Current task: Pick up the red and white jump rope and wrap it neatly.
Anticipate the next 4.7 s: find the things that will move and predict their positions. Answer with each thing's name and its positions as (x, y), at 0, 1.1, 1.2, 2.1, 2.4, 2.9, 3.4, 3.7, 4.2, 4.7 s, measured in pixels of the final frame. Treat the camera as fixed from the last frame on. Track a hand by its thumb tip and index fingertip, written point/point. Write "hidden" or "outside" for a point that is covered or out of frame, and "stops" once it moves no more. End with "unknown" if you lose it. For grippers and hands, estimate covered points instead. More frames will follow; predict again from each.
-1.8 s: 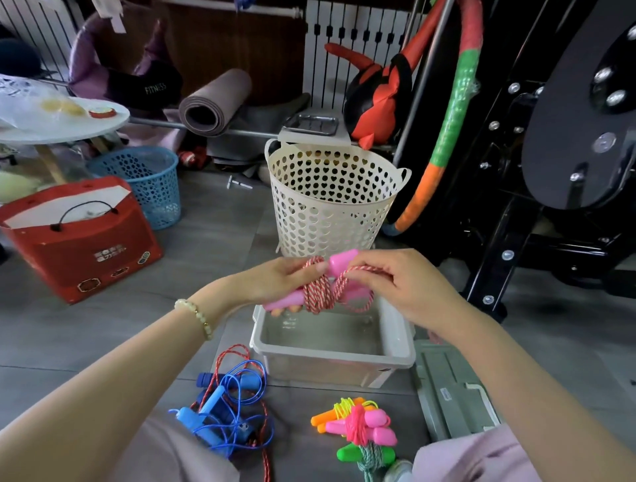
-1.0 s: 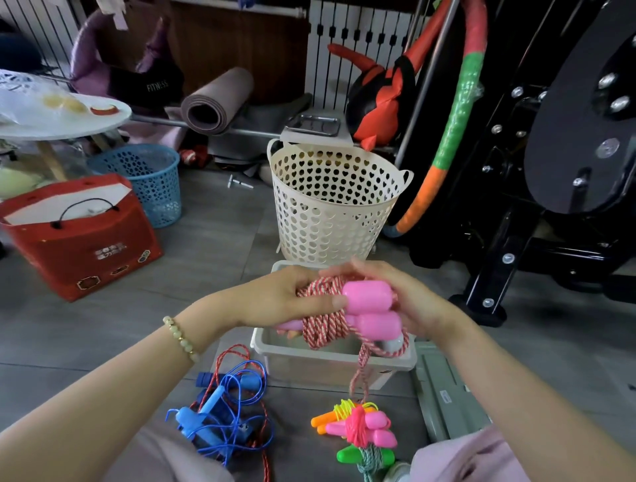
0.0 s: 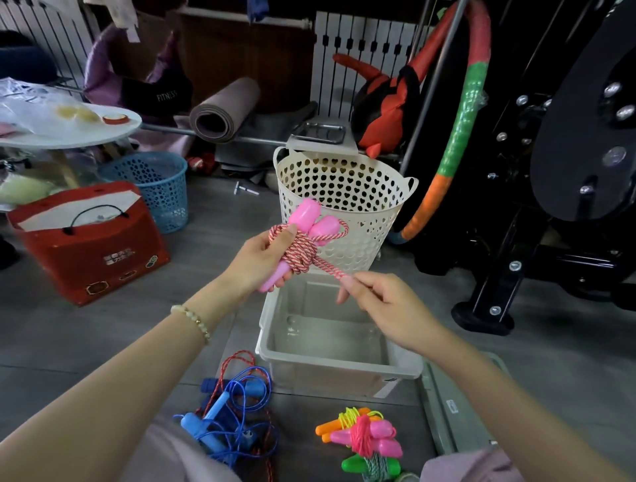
red and white jump rope with pink handles: (300, 248) (326, 287) (324, 277) (338, 248) (331, 253) (328, 251) (326, 250) (328, 254) stops
left hand: (295, 225)/(295, 252) (333, 257)/(328, 305) (329, 241)/(329, 289) (329, 217)/(352, 253) (335, 228)/(358, 260) (328, 225)/(355, 256) (327, 224)/(343, 258) (331, 227)/(347, 263) (328, 231)/(343, 271) (324, 229)/(344, 270)
right hand: (344, 276)/(339, 303) (392, 223)/(323, 253) (380, 236)/(329, 260) (357, 236)/(358, 231) (345, 239)/(345, 233) (347, 248)/(342, 239) (334, 267)/(334, 251) (334, 261)/(338, 253) (314, 293)/(328, 269) (329, 273)/(336, 265)

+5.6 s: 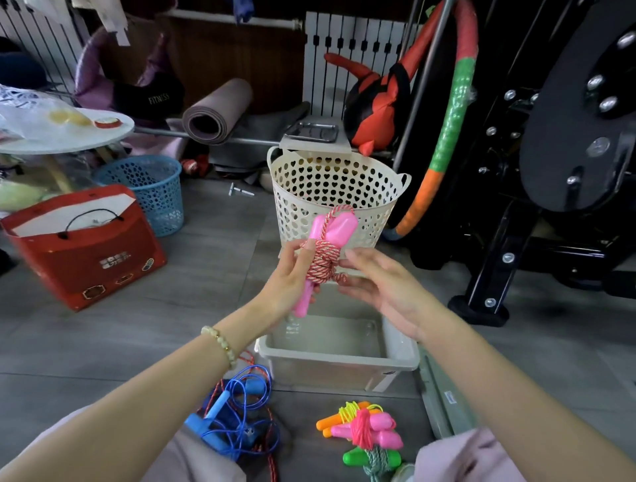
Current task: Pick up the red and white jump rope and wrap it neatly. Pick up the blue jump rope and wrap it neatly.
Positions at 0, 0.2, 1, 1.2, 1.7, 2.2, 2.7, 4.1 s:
red and white jump rope with pink handles: (324, 258) (339, 287) (345, 415) (340, 451) (339, 440) (309, 455) stops
blue jump rope with light blue handles: (224, 417) (224, 417) (224, 417) (224, 417) (224, 417) (228, 423) (208, 420) (264, 268)
left hand: (312, 242)/(314, 246) (345, 286)/(335, 259) (325, 424)/(318, 438) (310, 481)/(309, 481) (309, 472)/(302, 456) (222, 431)/(221, 411) (197, 424)/(192, 415) (297, 212)/(288, 228)
right hand: (345, 256)/(341, 256) (366, 257)/(344, 273) (352, 427)/(355, 419) outside/(357, 477) (348, 481)/(353, 481) (313, 440)/(315, 423) (234, 435)/(239, 417) (321, 316)/(322, 329)

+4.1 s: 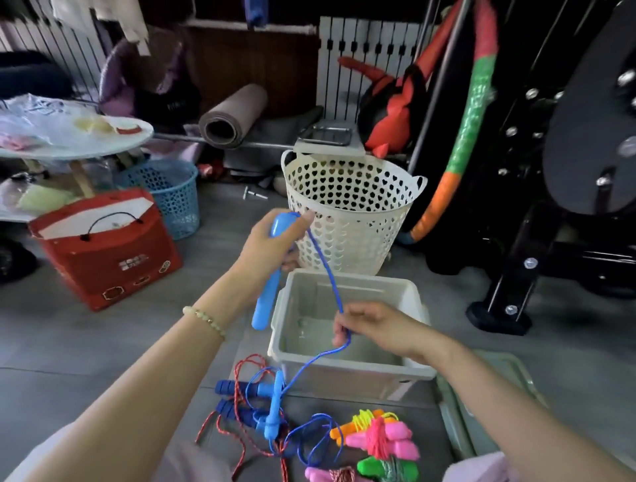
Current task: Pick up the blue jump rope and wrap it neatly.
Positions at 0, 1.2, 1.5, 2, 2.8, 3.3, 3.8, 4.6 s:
blue jump rope with light blue handles: (278, 270) (286, 291) (248, 270) (277, 292) (282, 295) (270, 333) (249, 272) (255, 282)
left hand: (312, 214)/(302, 230) (317, 248)/(312, 256) (271, 217)/(282, 218) (303, 250)/(303, 257) (305, 246)/(303, 253) (318, 305)/(321, 309) (251, 210)/(255, 212) (272, 224)/(281, 224)
right hand: (336, 319)/(337, 333) (332, 239)/(304, 259) (307, 313)/(298, 326) (317, 258)/(285, 278) (328, 250)/(295, 262) (335, 237)/(324, 243) (288, 320)/(283, 327) (290, 328)/(286, 334)

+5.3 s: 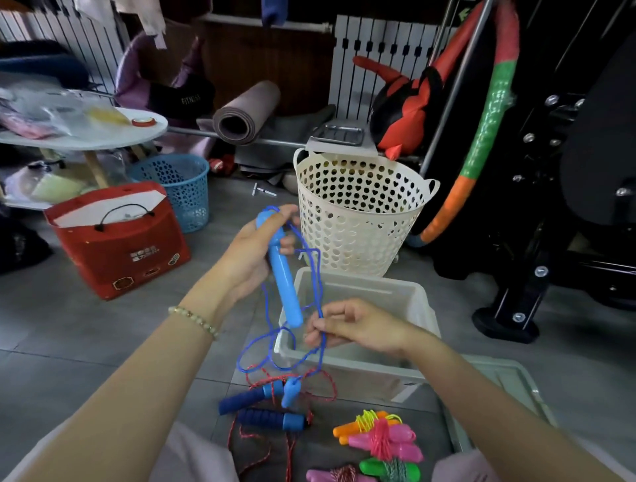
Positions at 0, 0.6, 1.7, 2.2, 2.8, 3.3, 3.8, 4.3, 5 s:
blue jump rope with light blue handles: (283, 275) (299, 301) (326, 303) (312, 279) (313, 261) (349, 301) (349, 284) (352, 277) (347, 255)
left hand: (293, 212)/(300, 213) (327, 243)/(322, 253) (334, 258)/(338, 259) (311, 231)/(317, 231) (328, 243)/(339, 247) (367, 299)/(379, 304) (372, 291)/(366, 270) (369, 298)/(362, 304) (354, 262)/(363, 282)
right hand: (312, 320)/(305, 330) (327, 282)/(302, 292) (341, 257)/(331, 267) (307, 306)/(300, 304) (320, 285)/(315, 300) (337, 279)/(342, 242) (342, 257)/(355, 228) (345, 250)/(365, 223) (357, 237)/(354, 226)

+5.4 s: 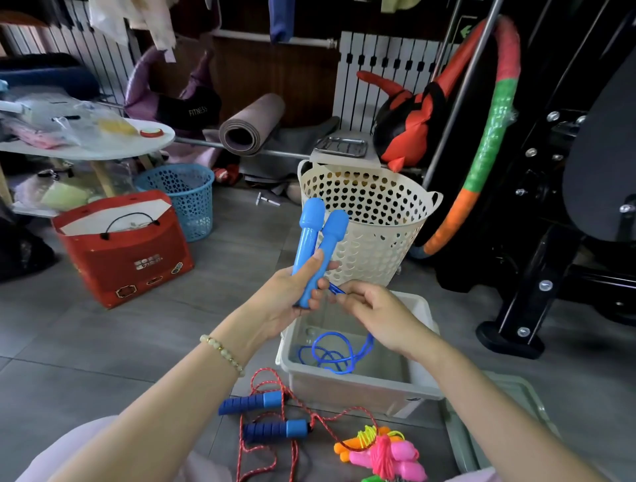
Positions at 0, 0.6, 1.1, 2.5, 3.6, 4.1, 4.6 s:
blue jump rope with light blue handles: (317, 251) (310, 260) (329, 324) (327, 267) (307, 257) (332, 305) (353, 344)
left hand: (324, 248)/(341, 265) (316, 261)/(319, 282) (343, 328)/(321, 348) (327, 253)/(327, 289) (307, 245)/(308, 264) (339, 295)/(331, 306) (351, 347)/(319, 349)
right hand: (336, 294)/(330, 302) (351, 284)/(363, 293) (326, 297)/(367, 303) (344, 292)/(340, 313) (348, 285)/(357, 293) (344, 293)/(346, 289) (330, 319)/(354, 316)

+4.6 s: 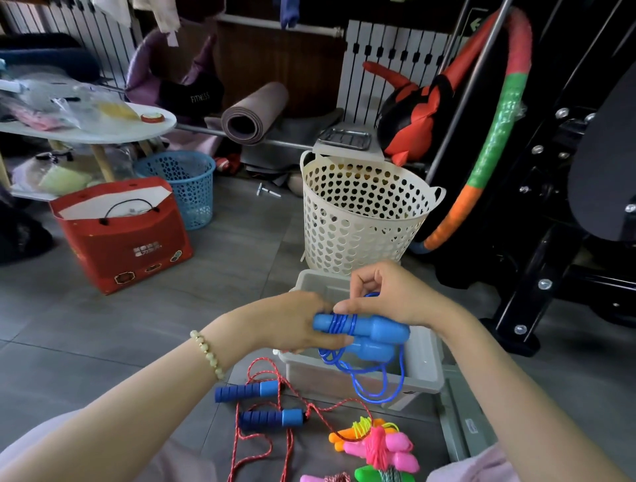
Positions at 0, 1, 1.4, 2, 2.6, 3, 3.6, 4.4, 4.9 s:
blue jump rope with light blue handles: (354, 335) (324, 266) (273, 239) (353, 333) (339, 271) (313, 258) (347, 325) (334, 288) (287, 249)
left hand: (351, 337)/(319, 338) (319, 254)/(325, 283) (271, 229)/(274, 252) (360, 337)/(348, 341) (332, 260)/(331, 287) (310, 249)/(314, 269) (351, 324)/(347, 322) (332, 272)/(320, 299) (284, 236)/(292, 253)
right hand: (331, 309)/(356, 307) (322, 296)/(315, 289) (333, 295)/(335, 309) (357, 271)/(348, 271) (409, 230)/(356, 276) (337, 310)/(331, 301) (339, 303)/(364, 297) (390, 232)/(326, 261) (328, 329)/(330, 330)

